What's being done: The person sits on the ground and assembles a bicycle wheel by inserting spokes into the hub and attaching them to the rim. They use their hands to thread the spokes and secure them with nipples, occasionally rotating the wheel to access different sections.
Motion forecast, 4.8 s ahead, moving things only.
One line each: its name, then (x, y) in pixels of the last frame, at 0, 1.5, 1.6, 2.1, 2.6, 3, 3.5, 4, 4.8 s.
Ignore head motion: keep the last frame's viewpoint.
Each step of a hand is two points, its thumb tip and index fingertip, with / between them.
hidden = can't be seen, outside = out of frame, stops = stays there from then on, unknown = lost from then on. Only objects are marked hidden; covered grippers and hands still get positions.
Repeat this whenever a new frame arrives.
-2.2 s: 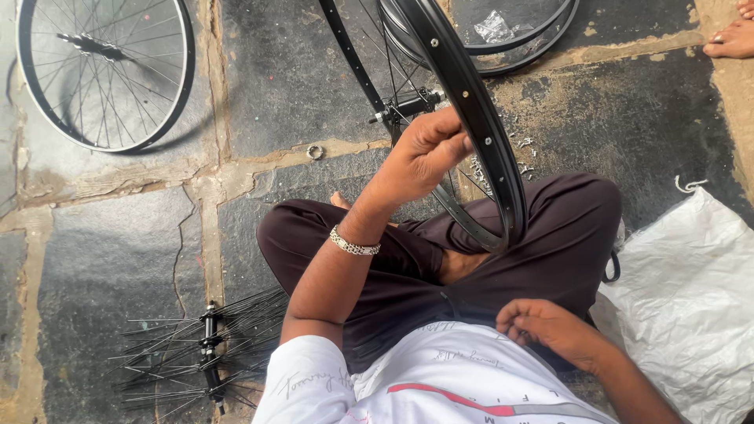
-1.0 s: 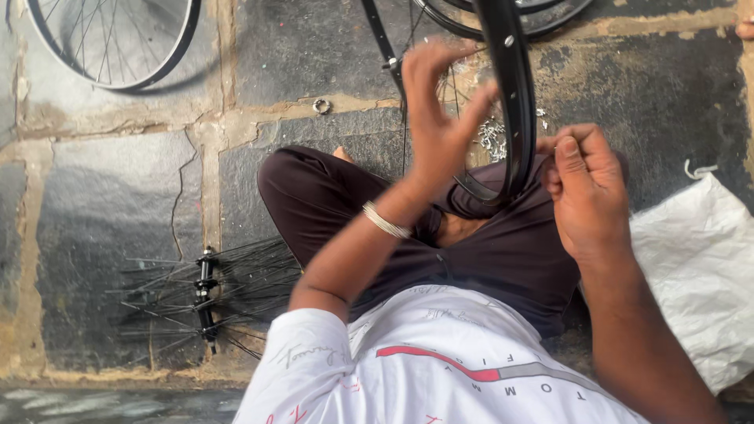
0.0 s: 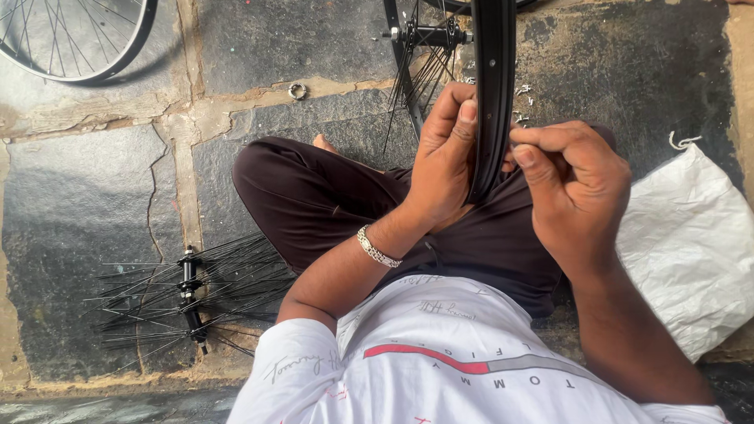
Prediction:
black bicycle wheel with hub and loose spokes: (471, 53) (475, 8) (475, 0) outside outside outside outside (453, 2) (438, 29)
left hand: (466, 106)/(489, 112) (466, 131)/(490, 104) (466, 127)/(487, 108) (431, 117)/(435, 90) (416, 107)/(427, 82) (414, 97)/(430, 94) (432, 116)/(447, 97) (445, 114)/(469, 105) (476, 83)/(505, 105)
right hand: (518, 144)/(520, 135) (509, 150)/(511, 131) (503, 141)/(510, 120) (480, 114)/(499, 113) (462, 127)/(478, 124) (469, 144)/(492, 109) (485, 137)/(495, 103) (476, 134)/(495, 100) (462, 171)/(503, 113)

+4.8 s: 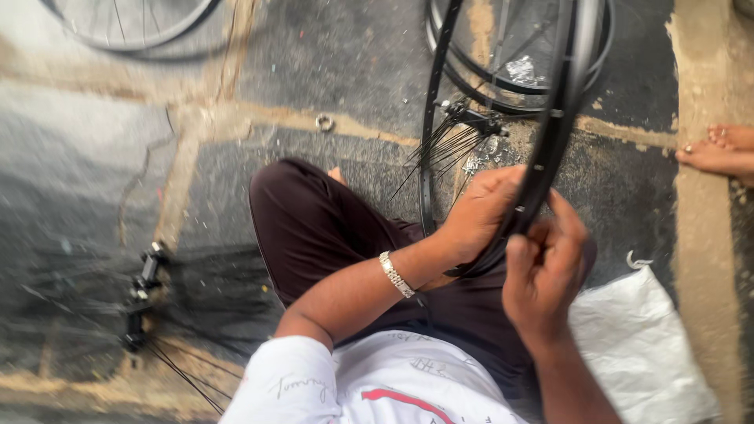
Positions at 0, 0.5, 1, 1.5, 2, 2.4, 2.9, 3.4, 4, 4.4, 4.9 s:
black bicycle wheel with hub and loose spokes: (507, 124) (465, 117) (469, 121) (484, 117) (479, 122) (499, 128) (501, 139) (491, 133) (510, 137) stops
left hand: (524, 172)/(542, 195) (489, 150)/(482, 115) (473, 188)/(469, 214) (440, 130)/(441, 122) (448, 152)/(441, 145) (502, 177)/(519, 177) (507, 200)/(517, 210) (499, 198)/(514, 199) (510, 196)/(527, 206) stops
right hand: (504, 239)/(546, 202) (475, 239)/(486, 233) (468, 241)/(470, 215) (473, 234)/(470, 227) (479, 235)/(477, 227) (476, 249)/(474, 243) (475, 264)/(484, 256) (501, 308)/(491, 300) (474, 350)/(462, 349) (517, 312)/(505, 309) (575, 247)/(578, 248)

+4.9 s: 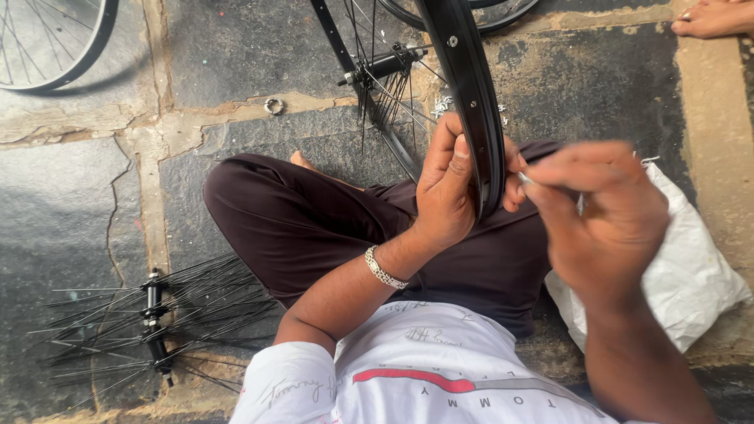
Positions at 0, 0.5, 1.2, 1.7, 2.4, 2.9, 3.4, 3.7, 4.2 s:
black bicycle wheel with hub and loose spokes: (436, 65) (423, 62) (398, 4) (401, 13) (407, 30) (404, 34) (399, 42) (399, 27) (389, 29)
left hand: (457, 141)/(479, 145) (457, 135)/(475, 132) (439, 129)/(448, 107) (433, 128)/(451, 98) (436, 119)/(457, 98) (436, 124)/(462, 107) (445, 143)/(458, 150) (444, 166)/(447, 190) (452, 175)/(446, 178)
right hand: (532, 183)/(538, 182) (483, 152)/(487, 140) (482, 129)/(489, 122) (476, 135)/(477, 118) (484, 143)/(494, 134) (481, 150)/(489, 131) (523, 84)/(531, 76) (462, 132)/(469, 116) (468, 129)/(473, 124)

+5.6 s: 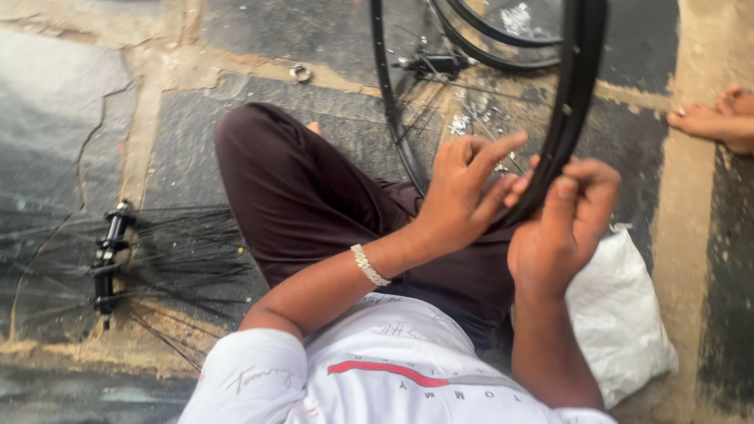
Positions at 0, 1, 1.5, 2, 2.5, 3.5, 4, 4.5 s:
black bicycle wheel with hub and loose spokes: (483, 77) (518, 89) (519, 94) (526, 93) (529, 65) (526, 39) (527, 35) (537, 54)
small silver spoke nipple: hidden (552, 214) (534, 213) hidden hidden hidden hidden hidden
left hand: (513, 172)/(517, 136) (516, 176)/(527, 181) (519, 185)/(524, 193) (520, 185)/(526, 193) (506, 182)/(515, 184) (478, 188)/(493, 181) (479, 179)/(499, 150) (486, 166)/(512, 163)
right hand: (564, 184)/(561, 182) (560, 220)/(565, 215) (535, 216)/(550, 213) (541, 218)/(555, 211) (547, 214)/(562, 202) (536, 222)/(548, 206) (534, 210)/(554, 198) (529, 207)/(551, 194)

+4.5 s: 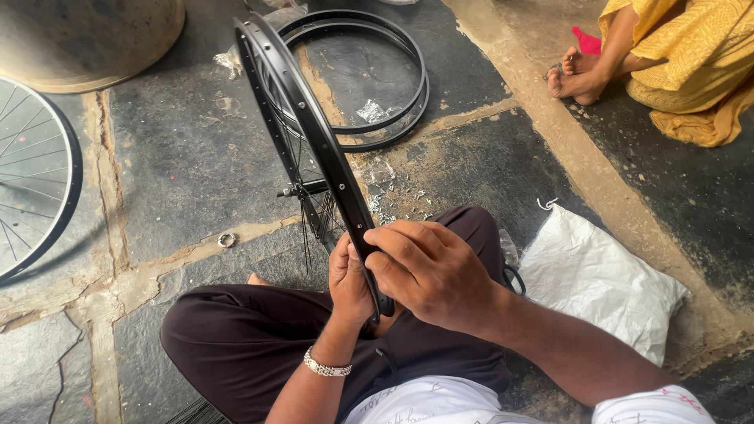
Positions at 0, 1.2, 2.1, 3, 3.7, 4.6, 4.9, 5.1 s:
black bicycle wheel with hub and loose spokes: (318, 171) (313, 171) (324, 170) (308, 199) (320, 184) (335, 180) stops
left hand: (354, 248)/(373, 234) (356, 261)/(368, 248) (352, 258)/(369, 241) (351, 240)/(373, 250) (328, 233)/(318, 246) (312, 206)/(311, 197) stops
right hand: (373, 268)/(375, 253) (364, 276)/(366, 260) (362, 271)/(371, 256) (363, 331)/(363, 320) (374, 265)/(373, 257) (376, 280)/(367, 279) (379, 276)/(367, 276) (381, 270)/(370, 269)

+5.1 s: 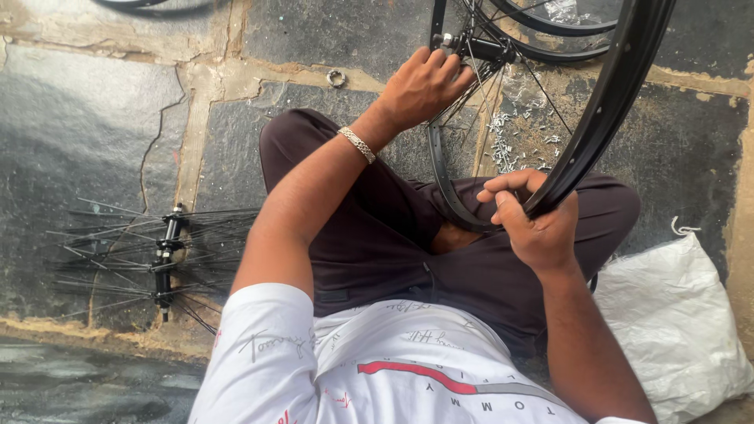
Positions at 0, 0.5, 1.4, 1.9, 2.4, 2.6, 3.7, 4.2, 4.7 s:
black bicycle wheel with hub and loose spokes: (518, 59) (559, 61) (524, 63) (604, 70) (600, 74) (591, 77) (540, 66) (547, 58) (547, 60)
left hand: (451, 77)/(456, 72) (491, 109)/(492, 94) (560, 170)/(569, 200) (583, 160)/(613, 152) (575, 170)/(603, 174) (567, 173)/(592, 179) (538, 151)/(554, 155) (534, 148)/(560, 142) (534, 127)/(551, 145)
right hand: (503, 195)/(493, 187) (525, 189)/(522, 190) (507, 162)/(516, 138) (506, 165)/(508, 162) (503, 168)/(502, 163) (501, 166)/(501, 164) (502, 176)/(500, 166) (539, 168)/(534, 164) (596, 211)/(594, 201)

